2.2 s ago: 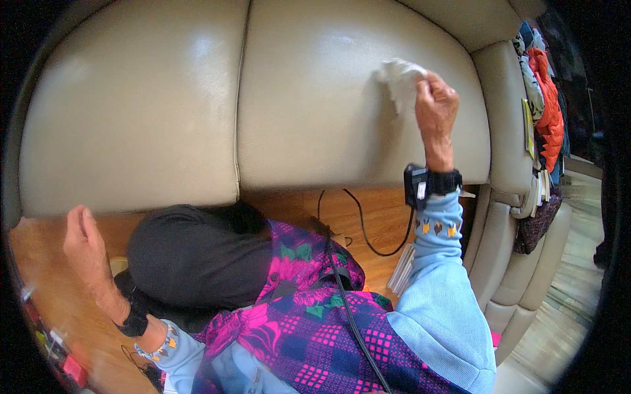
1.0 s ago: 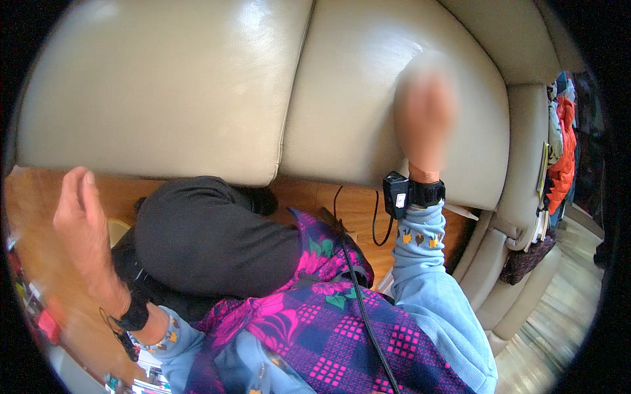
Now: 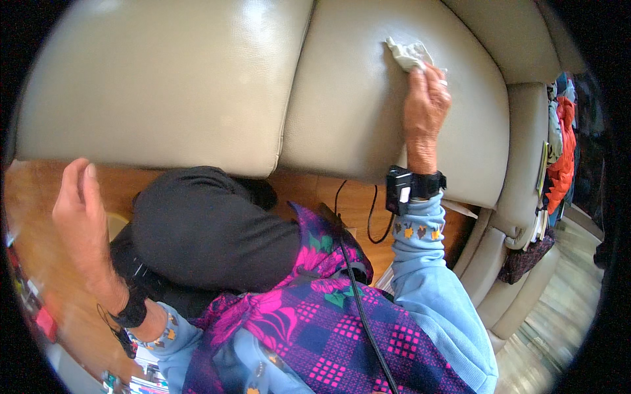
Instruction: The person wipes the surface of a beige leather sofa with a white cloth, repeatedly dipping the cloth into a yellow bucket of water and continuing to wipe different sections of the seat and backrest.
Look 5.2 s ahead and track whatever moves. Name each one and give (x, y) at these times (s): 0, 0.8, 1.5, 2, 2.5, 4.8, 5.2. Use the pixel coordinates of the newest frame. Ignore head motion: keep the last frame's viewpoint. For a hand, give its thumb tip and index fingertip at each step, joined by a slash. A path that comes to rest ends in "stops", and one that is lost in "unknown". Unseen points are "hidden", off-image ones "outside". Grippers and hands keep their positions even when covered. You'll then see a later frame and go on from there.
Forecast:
white cloth: (411, 55) (402, 57) (390, 57) (340, 185) (468, 92) (400, 28) (315, 42)
left hand: (86, 168)/(83, 162) (94, 165)/(88, 160) (94, 160)/(89, 156) (94, 155)/(91, 150) (94, 157)/(91, 152) (89, 173)/(87, 171) (96, 154)/(93, 151)
right hand: (412, 69)/(409, 64) (388, 70)/(390, 63) (384, 71)/(383, 72) (364, 172)/(355, 172) (466, 95)/(468, 91) (417, 14)/(419, 19) (330, 31)/(333, 32)

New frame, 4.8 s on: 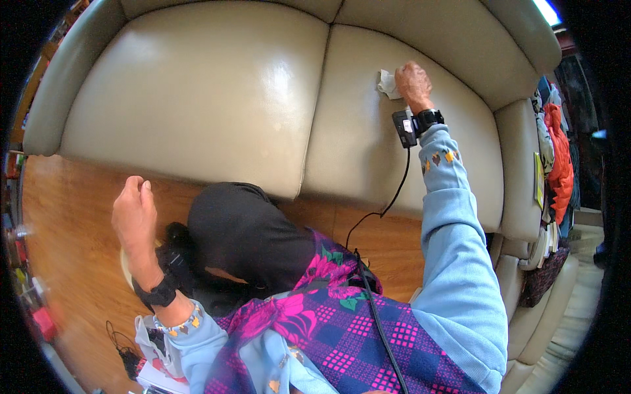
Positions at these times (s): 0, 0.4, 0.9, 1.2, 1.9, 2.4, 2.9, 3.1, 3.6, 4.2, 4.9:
white cloth: (388, 84) (323, 103) (339, 85) (302, 82) (261, 151) (308, 140) (280, 128) (270, 150) (285, 96) (266, 153) (418, 126)
left hand: (145, 183)/(141, 182) (155, 169)/(150, 167) (150, 173)/(145, 175) (146, 179)/(140, 181) (163, 162)/(156, 161) (153, 170)/(147, 170) (148, 174)/(142, 176) (158, 169)/(152, 169) (139, 184)/(135, 183) (140, 180)/(135, 179) (134, 194)/(129, 194)
right hand: (399, 69)/(402, 72) (333, 94)/(336, 94) (336, 63)/(337, 68) (300, 82)/(304, 77) (257, 177)/(259, 169) (318, 117)/(321, 115) (272, 147)/(272, 145) (257, 175)/(258, 171) (286, 95)/(292, 91) (262, 180)/(260, 175) (427, 122)/(441, 113)

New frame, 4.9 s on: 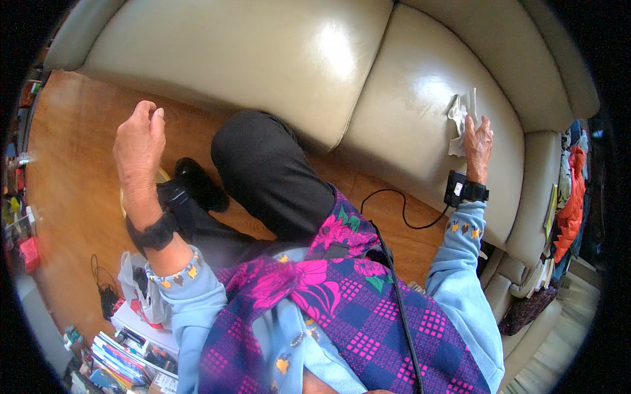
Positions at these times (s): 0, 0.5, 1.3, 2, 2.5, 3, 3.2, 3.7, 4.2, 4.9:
white cloth: (460, 118) (454, 93) (324, 83) (330, 100) (326, 104) (322, 105) (320, 106) (326, 112) (324, 115) (355, 70)
left hand: (158, 107)/(152, 108) (152, 112)/(146, 111) (160, 109)/(154, 109) (159, 111)/(153, 114) (173, 101)/(166, 104) (172, 100)/(166, 103) (184, 97)/(175, 96) (176, 98)/(168, 103) (180, 97)/(172, 100) (183, 97)/(175, 101)
right hand: (470, 118)/(484, 114) (455, 98)/(457, 104) (328, 92)/(322, 87) (339, 85)/(334, 80) (332, 107)/(325, 105) (325, 97)/(322, 94) (326, 117)/(323, 116) (330, 81)/(327, 78) (327, 108)/(322, 105) (366, 60)/(363, 55)

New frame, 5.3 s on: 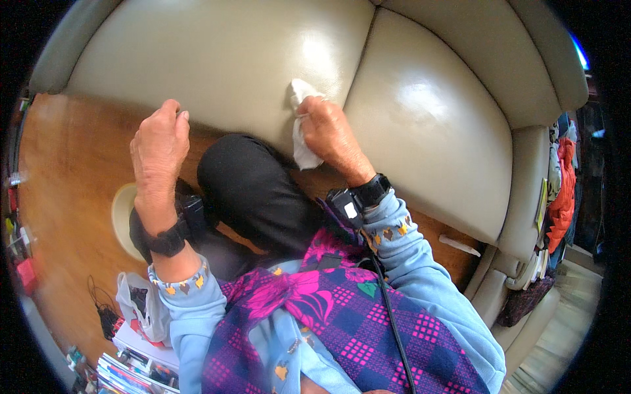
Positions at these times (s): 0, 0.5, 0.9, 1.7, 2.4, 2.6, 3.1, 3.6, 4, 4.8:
white cloth: (303, 120) (343, 64) (289, 76) (305, 93) (300, 122) (296, 123) (344, 32) (247, 34) (317, 38) (219, 119)
left hand: (181, 112)/(174, 115) (152, 130)/(145, 133) (153, 129)/(147, 132) (142, 142)/(136, 148) (139, 138)/(135, 144) (138, 114)/(137, 116) (156, 70)/(153, 71) (167, 55)/(165, 56) (148, 63)/(145, 65) (146, 64)/(142, 66)
right hand: (311, 115)/(303, 113) (353, 50)/(351, 50) (298, 88)/(295, 84) (311, 103)/(307, 98) (309, 141)/(305, 134) (309, 134)/(304, 130) (347, 29)/(349, 32) (254, 44)/(253, 45) (326, 47)/(325, 46) (243, 129)/(237, 125)

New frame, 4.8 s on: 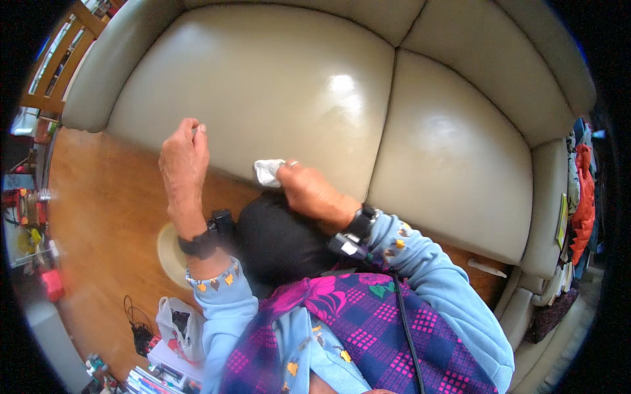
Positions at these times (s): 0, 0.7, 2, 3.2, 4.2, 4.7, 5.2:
white cloth: (269, 172) (292, 158) (290, 130) (241, 103) (284, 39) (302, 64) (312, 46)
left hand: (200, 125)/(195, 125) (200, 125)/(195, 128) (192, 143)/(187, 142) (203, 145)/(198, 143) (203, 166)/(197, 166) (201, 166)/(195, 162) unknown
right hand: (290, 181)/(285, 178) (305, 173)/(302, 164) (297, 126)/(294, 123) (256, 117)/(250, 111) (288, 55)/(285, 50) (305, 62)/(304, 61) (305, 67)/(308, 66)

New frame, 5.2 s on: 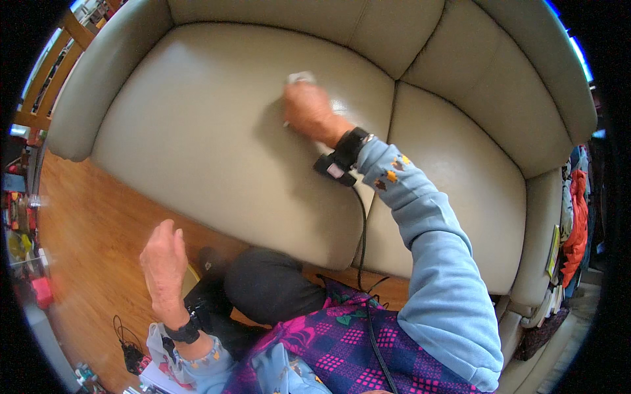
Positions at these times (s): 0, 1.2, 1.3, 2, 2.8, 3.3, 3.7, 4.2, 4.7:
white cloth: (300, 81) (285, 27) (279, 26) (235, 81) (240, 118) (231, 124) (374, 63) (330, 39) (261, 26)
right hand: (291, 106)/(295, 103) (278, 37)/(289, 34) (274, 37)/(285, 32) (257, 117)/(249, 89) (258, 137)/(251, 125) (249, 136)/(239, 130) (370, 64)/(380, 68) (325, 49)/(330, 51) (264, 36)/(264, 27)

